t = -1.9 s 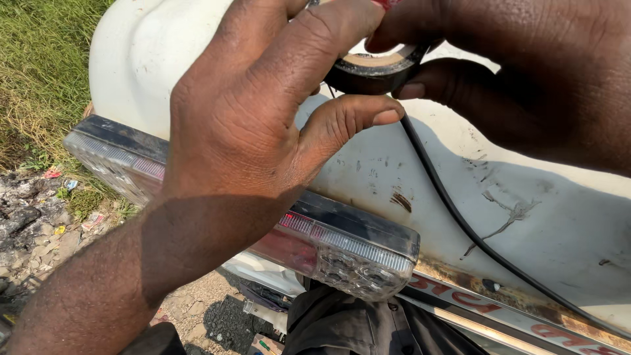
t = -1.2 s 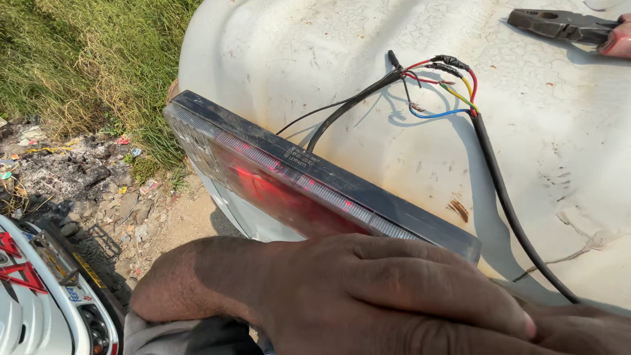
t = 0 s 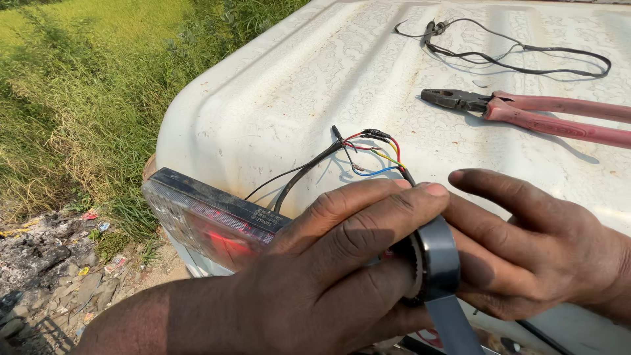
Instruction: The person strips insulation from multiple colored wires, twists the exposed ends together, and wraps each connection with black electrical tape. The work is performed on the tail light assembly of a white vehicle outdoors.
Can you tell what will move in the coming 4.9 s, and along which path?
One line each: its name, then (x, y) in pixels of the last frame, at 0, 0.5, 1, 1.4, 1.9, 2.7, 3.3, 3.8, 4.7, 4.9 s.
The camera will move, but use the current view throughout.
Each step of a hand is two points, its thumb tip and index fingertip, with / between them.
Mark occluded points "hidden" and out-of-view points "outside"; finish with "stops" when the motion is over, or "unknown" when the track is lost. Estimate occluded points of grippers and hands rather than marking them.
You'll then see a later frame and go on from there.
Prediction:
roll of black electrical tape: (426, 258) (414, 192) outside (405, 95) (399, 87) stops
strip of black tape: hidden (469, 290) outside (535, 322) (436, 262) (366, 163) (384, 158) (382, 162) (389, 154) (372, 178)
left hand: (420, 321)/(403, 264) (409, 233)/(406, 214) (464, 57)/(459, 6) (422, 95)/(410, 91) (392, 329)/(421, 322) (358, 173)/(353, 179) (368, 165)/(368, 165) (367, 161)/(355, 177) (377, 154)/(377, 161) (377, 156)/(381, 162)
right hand: (435, 270)/(430, 235) (447, 248)/(469, 160) (532, 250)/(508, 168) (487, 279)/(469, 229) (416, 240)/(387, 195) (402, 162)/(393, 148) (401, 143)/(398, 142) (395, 126)/(390, 126) (407, 144)/(404, 134) (410, 142)/(405, 141)

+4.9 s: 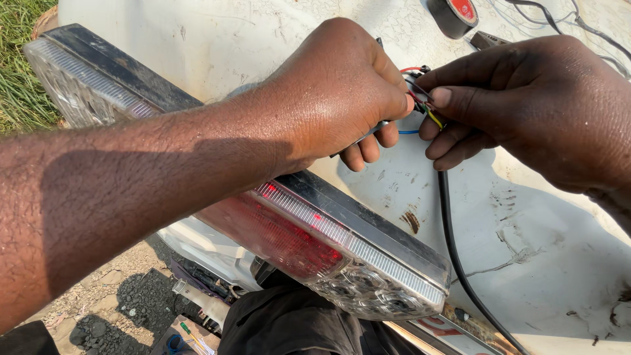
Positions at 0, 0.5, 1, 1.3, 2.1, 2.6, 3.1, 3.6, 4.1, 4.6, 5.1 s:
strip of black tape: (380, 127) (389, 126) hidden hidden (425, 78) (486, 57) (456, 74) (418, 98) (410, 111) (406, 109) (446, 70)
black cable with spliced colored wires: (426, 107) (430, 101) (432, 96) (428, 93) (425, 112) (422, 117) (418, 104) (417, 113) (421, 111) (420, 100) (438, 109)
left hand: (406, 101)/(401, 110) (413, 99)/(413, 112) (413, 98)/(402, 113) (416, 90)/(399, 110) (445, 51)/(397, 109) (459, 21)/(448, 57) (414, 82)/(436, 65) (391, 76)/(391, 78) (388, 78)/(395, 81) (396, 84)/(399, 79) (401, 77)/(400, 69)
right hand: (439, 94)/(425, 92) (440, 92)/(431, 90) (455, 76)/(443, 93) (443, 96)/(442, 93) (428, 99)/(441, 95) (435, 109)/(434, 88) (426, 124)/(425, 92) (428, 128)/(436, 94) (429, 139)/(428, 114) (430, 113)/(442, 95) (442, 57)/(427, 82)

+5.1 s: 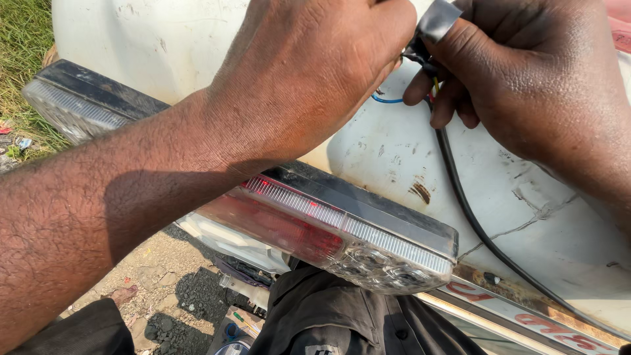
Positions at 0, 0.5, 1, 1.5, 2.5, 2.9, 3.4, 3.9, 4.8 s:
strip of black tape: (434, 26) (429, 31) (415, 34) (399, 90) (448, 71) (467, 24) (427, 69) (415, 94) (429, 81)
black cable with spliced colored wires: (429, 71) (432, 73) (418, 74) (408, 76) (419, 81) (438, 76) (431, 67) (415, 82) (417, 75)
left hand: (386, 44)/(383, 35) (392, 63)/(396, 50) (395, 71)/(407, 49) (396, 68)/(395, 80) (397, 58)/(396, 56) (402, 67)/(418, 48) (399, 67)/(386, 67) (402, 61)/(395, 74) (406, 46)/(391, 68)
right hand: (426, 13)/(416, 43) (437, 5)/(424, 41) (419, 81)/(442, 44) (420, 93)/(436, 66) (446, 90)/(434, 60) (437, 30)/(423, 45) (435, 84)/(459, 46) (426, 113)/(426, 66) (438, 82)/(433, 58)

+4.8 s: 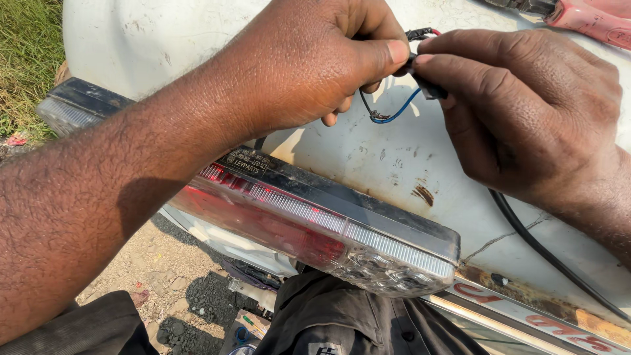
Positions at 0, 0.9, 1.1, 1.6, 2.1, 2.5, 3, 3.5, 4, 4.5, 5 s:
strip of black tape: (428, 85) (420, 41) (420, 50) (407, 81) (424, 39) (409, 75) (409, 56) (402, 48) (417, 75) stops
black cable with spliced colored wires: (416, 79) (423, 82) (427, 92) (425, 72) (427, 84) (413, 81) (412, 63) (410, 55) (430, 83) stops
left hand: (404, 51)/(390, 72) (382, 76)/(381, 66) (397, 83)/(389, 76) (388, 61)/(382, 57) (398, 61)/(389, 53) (384, 61)/(382, 57) (378, 57)/(372, 55) (376, 51)/(373, 41) unknown
right hand: (438, 86)/(431, 63) (417, 60)/(416, 63) (419, 65)/(431, 49) (422, 98)/(423, 60) (413, 48)/(412, 59) (406, 91)/(404, 75) (412, 66)/(419, 59) (407, 63)/(418, 54) (456, 92)/(466, 37) (560, 44)/(570, 6) (491, 341)/(457, 308)

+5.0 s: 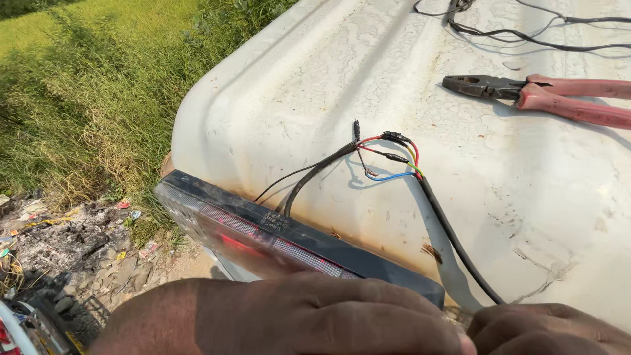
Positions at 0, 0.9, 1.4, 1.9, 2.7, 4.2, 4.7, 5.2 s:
roll of black electrical tape: hidden outside (461, 294) (404, 91) (571, 332) hidden (433, 59) (425, 66)
strip of black tape: hidden hidden hidden hidden hidden outside outside (524, 304)
left hand: outside outside/(471, 347) (431, 306)/(456, 301) (383, 149)/(384, 127) (562, 346)/(587, 258) (520, 276)/(512, 252) (450, 79)/(444, 42) outside
right hand: outside (536, 348)/(515, 309) (483, 305)/(480, 266) (528, 128)/(551, 43) (570, 247)/(583, 182) (602, 237)/(579, 218) (551, 286)/(566, 237) (492, 246)/(460, 202)

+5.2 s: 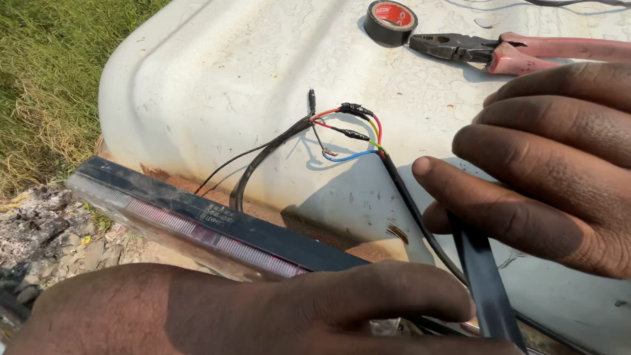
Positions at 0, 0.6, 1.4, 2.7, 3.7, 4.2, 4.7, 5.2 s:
strip of black tape: (487, 286) (416, 207) (352, 137) (360, 132) (359, 114) (372, 113) (397, 100) (371, 135)
black cable with spliced colored wires: (369, 139) (369, 139) (360, 122) (359, 122) (380, 118) (385, 118) (379, 129) (381, 119)
left hand: outside outside (338, 156)/(342, 171) (351, 132)/(335, 168) (387, 77)/(350, 127) (395, 82)/(362, 125) (343, 101)/(380, 84) (351, 102)/(364, 85)
right hand: (457, 226)/(425, 182) (366, 187)/(348, 144) (392, 122)/(379, 109) (393, 150)/(389, 135) (379, 141)/(396, 131) (382, 142)/(371, 121) (386, 163)/(389, 139) (402, 160)/(397, 139)

